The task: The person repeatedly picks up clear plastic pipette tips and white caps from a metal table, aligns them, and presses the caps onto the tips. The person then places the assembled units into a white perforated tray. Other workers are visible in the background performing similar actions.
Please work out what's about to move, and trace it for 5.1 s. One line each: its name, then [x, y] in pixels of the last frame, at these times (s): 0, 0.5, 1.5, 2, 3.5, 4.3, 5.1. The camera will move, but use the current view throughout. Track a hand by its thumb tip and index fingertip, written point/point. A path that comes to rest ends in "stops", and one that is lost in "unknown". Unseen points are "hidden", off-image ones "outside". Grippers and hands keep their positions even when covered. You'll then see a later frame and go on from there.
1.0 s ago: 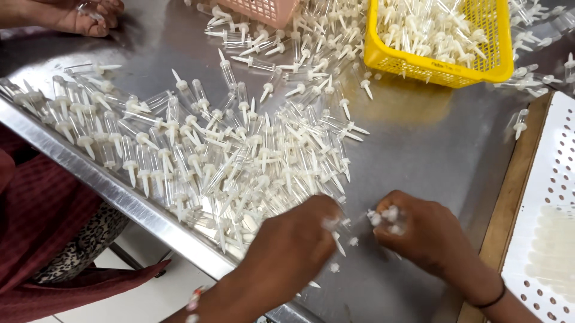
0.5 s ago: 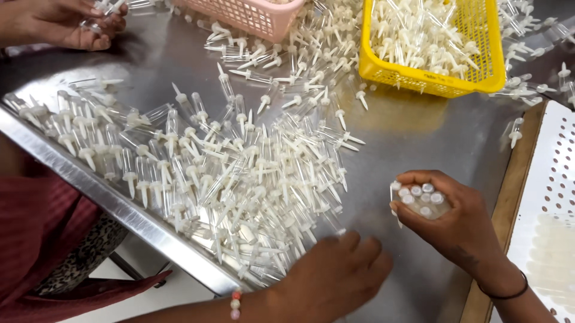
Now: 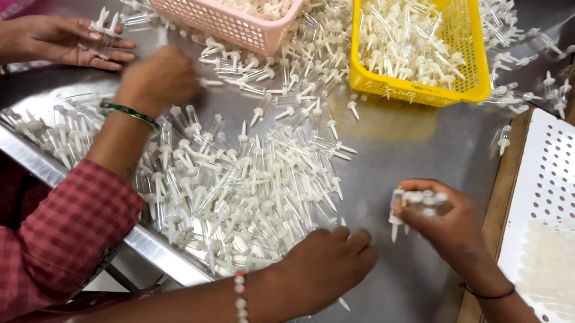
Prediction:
bunch of clear droppers with white caps: [419, 205] [401, 229] [335, 280] [346, 269] [385, 244] [396, 250] [411, 301]
small bunch of clear droppers with white caps: hidden [280, 210] [278, 217] [280, 218] [331, 238] hidden hidden
left hand: [345, 274]/[353, 262] [281, 186]/[291, 183] [278, 194]/[288, 185] [297, 221]/[300, 206] [359, 252]/[343, 221] [371, 284]/[353, 222] [375, 312]/[393, 260]
right hand: [401, 211]/[404, 191] [384, 243]/[383, 221] [330, 282]/[329, 258] [340, 287]/[340, 263] [375, 235]/[352, 209] [381, 278]/[372, 208] [407, 280]/[401, 253]

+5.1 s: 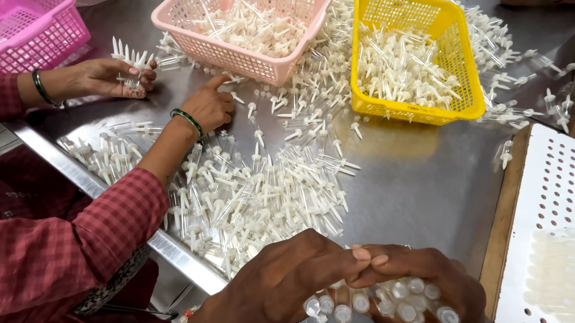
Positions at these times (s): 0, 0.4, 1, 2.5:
bunch of clear droppers with white caps: [382, 301] [375, 283] hidden hidden
yellow plastic basket: [415, 61] [415, 61] [415, 61] [491, 53]
left hand: [349, 309]/[354, 257] [346, 299]/[349, 248] outside [333, 13]/[318, 1]
right hand: [385, 287]/[381, 263] [369, 289]/[372, 251] outside/[474, 29] [507, 98]/[504, 82]

